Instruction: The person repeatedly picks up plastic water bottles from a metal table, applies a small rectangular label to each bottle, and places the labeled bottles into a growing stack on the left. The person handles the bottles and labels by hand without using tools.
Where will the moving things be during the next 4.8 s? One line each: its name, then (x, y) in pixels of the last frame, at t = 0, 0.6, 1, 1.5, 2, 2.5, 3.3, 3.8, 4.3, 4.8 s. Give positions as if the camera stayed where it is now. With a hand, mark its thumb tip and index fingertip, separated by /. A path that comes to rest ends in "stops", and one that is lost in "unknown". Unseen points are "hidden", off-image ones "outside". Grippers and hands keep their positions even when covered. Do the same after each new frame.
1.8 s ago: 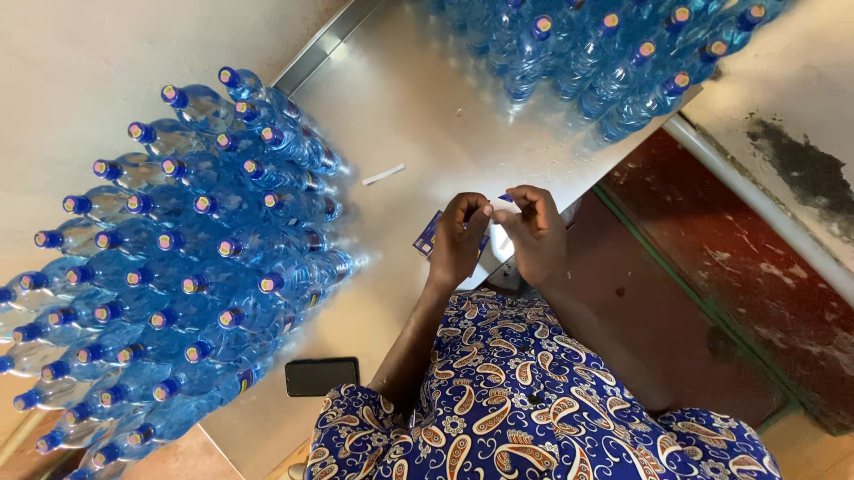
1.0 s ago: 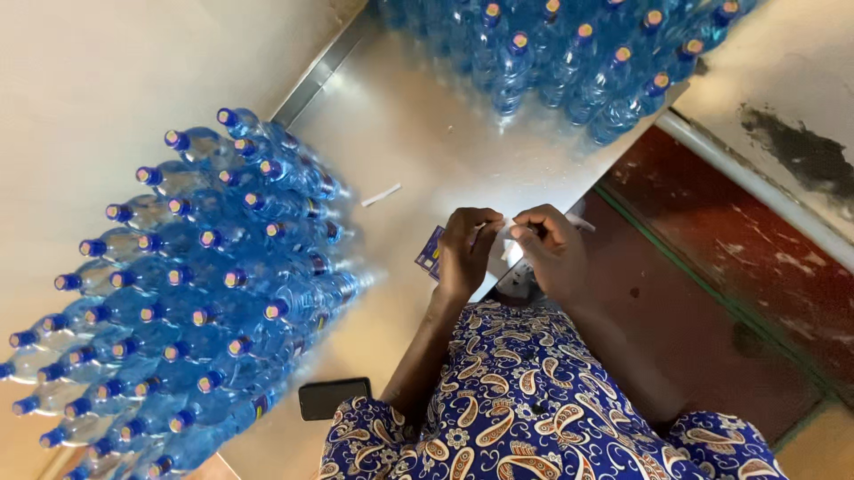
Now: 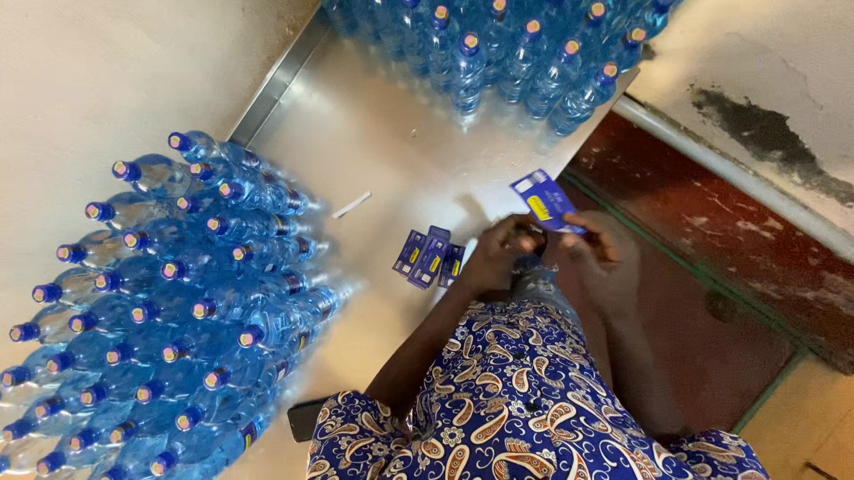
clear blue water bottle: (468, 80) (468, 80) (466, 82) (426, 152) (473, 152) (473, 152) (473, 152) (473, 152) (483, 155) (478, 160)
blue and yellow label: (544, 200) (544, 239) (566, 245) (475, 200) (463, 177) (482, 198) stops
left hand: (543, 243)/(543, 223) (529, 206)/(529, 182) (497, 85)/(447, 67) (445, 164)/(402, 153) (453, 194)/(439, 173) (463, 193)/(457, 192) (465, 186)/(459, 184) (466, 185)/(463, 183) (482, 199)/(446, 170) (480, 204)/(469, 185)
right hand: (567, 239)/(573, 220) (560, 223)/(564, 216) (572, 242)/(572, 242) (495, 189)/(502, 186) (482, 171)/(493, 173) (500, 190)/(506, 191) (504, 186)/(509, 189) (502, 183)/(507, 189) (490, 191)/(504, 181) (489, 192)/(499, 180)

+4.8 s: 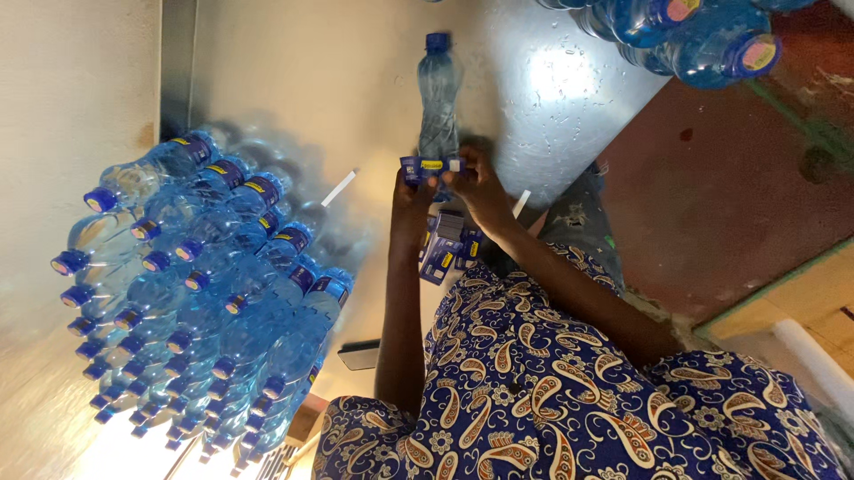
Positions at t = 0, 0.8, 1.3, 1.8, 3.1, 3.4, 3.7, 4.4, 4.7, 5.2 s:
clear blue water bottle: (439, 113) (420, 141) (417, 143) (439, 143) (357, 229) (287, 248) (276, 246) stops
blue and yellow label: (432, 168) (422, 188) (422, 211) (444, 231) (368, 256) hidden hidden hidden hidden hidden
blue and yellow label: hidden hidden hidden hidden hidden hidden (438, 258) (449, 248) (452, 234) (453, 217)
left hand: (437, 180)/(423, 160) (439, 196)/(422, 182) (438, 228)/(398, 195) (391, 246)/(407, 232) (369, 237)/(332, 232) (279, 238)/(253, 268) (265, 239)/(233, 274) (380, 230)/(364, 222) (423, 211)/(418, 200) (427, 208)/(429, 208)
right hand: (435, 173)/(452, 147) (447, 152)/(425, 160) (443, 163)/(402, 167) (471, 167)/(418, 175) (390, 265)/(371, 210) (414, 243)/(416, 195) (413, 249)/(421, 219) (449, 236)/(448, 229) (463, 221)/(454, 213) (456, 208)/(450, 192)

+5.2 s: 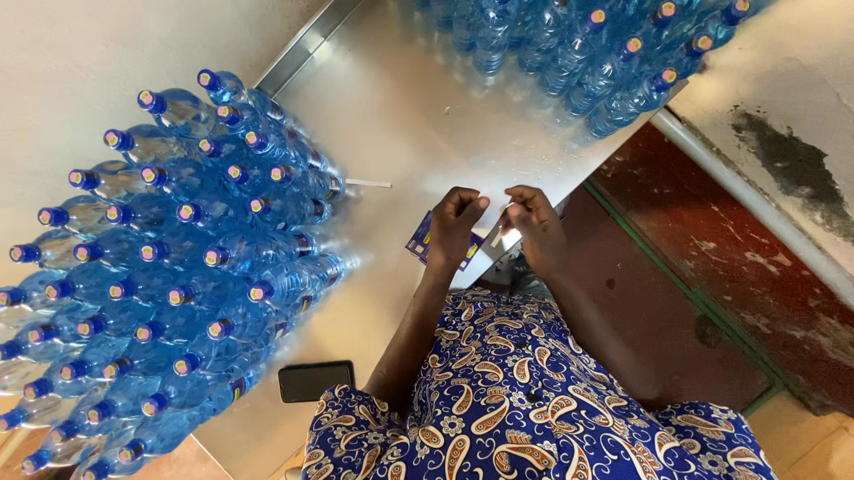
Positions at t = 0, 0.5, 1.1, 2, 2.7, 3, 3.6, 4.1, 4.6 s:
clear blue water bottle: (627, 107) (627, 107) (627, 107) (627, 107) (627, 107) (627, 107) (629, 109) (491, 143) (489, 143)
blue and yellow label: (503, 221) (495, 226) (522, 221) (512, 238) (617, 201) (553, 222) (612, 247) (560, 210) (509, 167)
white label backing paper: hidden (491, 234) (448, 199) hidden hidden hidden hidden hidden hidden
left hand: (486, 203)/(484, 206) (493, 217)/(498, 221) (430, 200)/(435, 203) (509, 226)/(507, 234) (560, 263)/(559, 239) (548, 213)/(553, 212) (626, 138)/(607, 104) (510, 149)/(489, 140) (467, 134)/(467, 135)
right hand: (513, 213)/(507, 200) (515, 210)/(508, 207) (541, 225)/(544, 214) (510, 240)/(522, 235) (639, 232)/(637, 221) (544, 286)/(567, 220) (636, 241)/(641, 242) (588, 210)/(598, 209) (524, 164)/(533, 168)

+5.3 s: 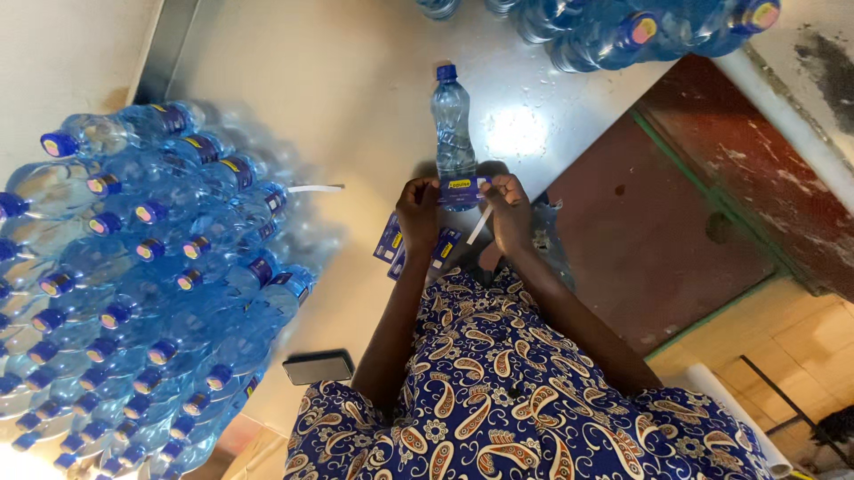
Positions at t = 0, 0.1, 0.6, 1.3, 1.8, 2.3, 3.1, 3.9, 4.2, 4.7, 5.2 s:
clear blue water bottle: (454, 136) (454, 136) (454, 136) (454, 136) (458, 141) (445, 148) (435, 161) (414, 185) (380, 214) (259, 263) (251, 263)
blue and yellow label: (462, 189) (462, 189) (464, 190) (465, 190) (459, 187) (459, 186) (475, 199) (473, 221) (443, 225) hidden hidden
left hand: (437, 183)/(438, 181) (436, 188)/(437, 186) (437, 188)/(439, 186) (440, 183)/(443, 182) (430, 176)/(430, 168) (432, 176)/(441, 162) (468, 219)/(457, 154) (472, 246)/(447, 167) (420, 211)/(397, 187) (289, 241)/(253, 269) (291, 252)/(271, 271)
right hand: (483, 182)/(490, 186) (483, 184)/(489, 188) (487, 186)/(491, 192) (488, 183)/(491, 190) (483, 177)/(479, 174) (487, 160)/(476, 162) (511, 165)/(448, 187) (489, 169)/(439, 190) (450, 191)/(434, 185) (441, 208)/(440, 192) (412, 233)/(432, 216)

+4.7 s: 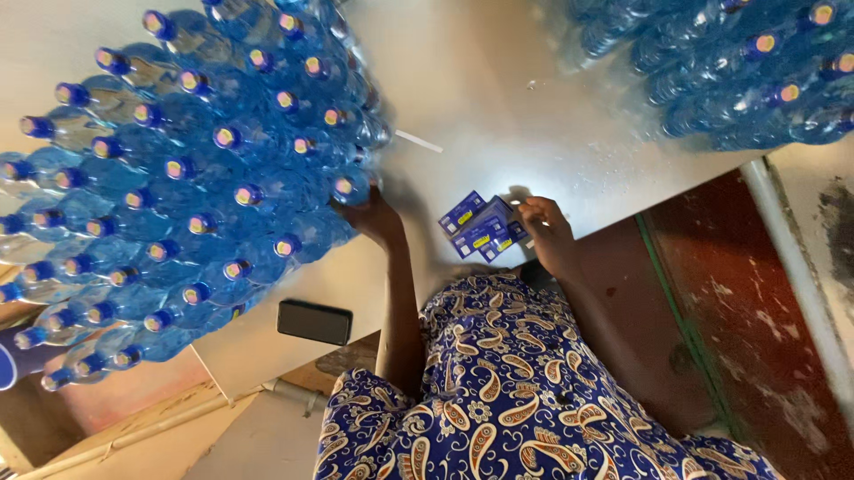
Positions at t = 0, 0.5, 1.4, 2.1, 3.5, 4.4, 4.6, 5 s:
blue and yellow label: hidden (496, 231) (498, 235) (514, 227) (523, 239) (551, 239) (546, 237) (555, 242)
white label backing paper: hidden hidden (497, 238) (510, 232) (479, 195) hidden hidden hidden
left hand: (371, 181)/(326, 191) (370, 192)/(338, 200) (492, 210)/(502, 220) (518, 224)/(516, 219) (467, 189)/(462, 190) (552, 239)/(550, 233) (540, 221)/(542, 228) (554, 241)/(560, 229)
right hand: (523, 214)/(526, 200) (483, 225)/(505, 219) (516, 227)/(510, 227) (537, 219)/(533, 213) (547, 252)/(553, 239) (557, 237)/(553, 237) (553, 240)/(550, 238) (557, 238)/(560, 238)

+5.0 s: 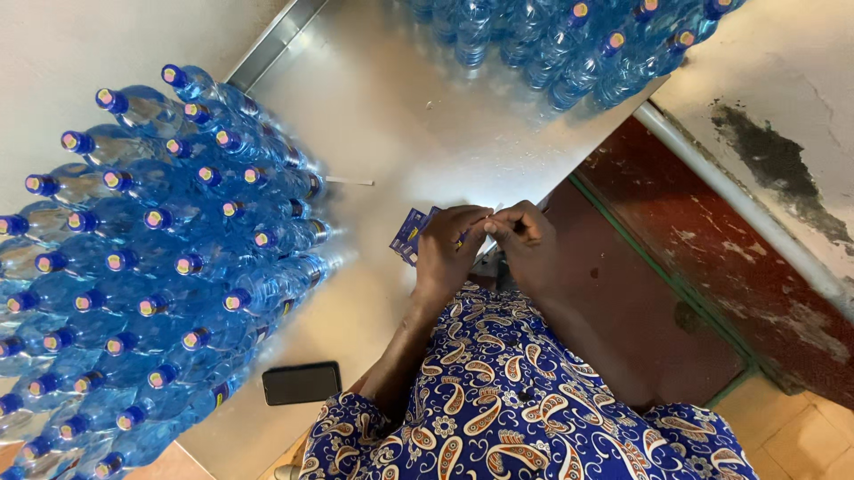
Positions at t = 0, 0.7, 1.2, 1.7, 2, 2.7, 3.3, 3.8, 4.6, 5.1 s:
clear blue water bottle: (582, 76) (582, 76) (582, 76) (582, 76) (582, 76) (587, 82) (475, 162) (491, 170) stops
blue and yellow label: (488, 229) (490, 234) (525, 220) (557, 218) (528, 235) (582, 227) (514, 177) (486, 208) (490, 211) (492, 211)
left hand: (487, 228)/(488, 217) (485, 227)/(490, 220) (474, 214)/(481, 216) (534, 252)/(534, 222) (519, 224)/(513, 225) (611, 87)/(562, 62) (487, 148)/(463, 131) (472, 206)/(463, 207) (473, 209)/(470, 208) (473, 209)/(470, 211)
right hand: (489, 225)/(493, 225) (495, 230)/(499, 229) (558, 214)/(557, 217) (568, 254)/(582, 229) (539, 280)/(568, 210) (610, 231)/(616, 235) (530, 178)/(535, 183) (502, 206)/(507, 209) (513, 205)/(511, 211) (515, 203)/(513, 209)

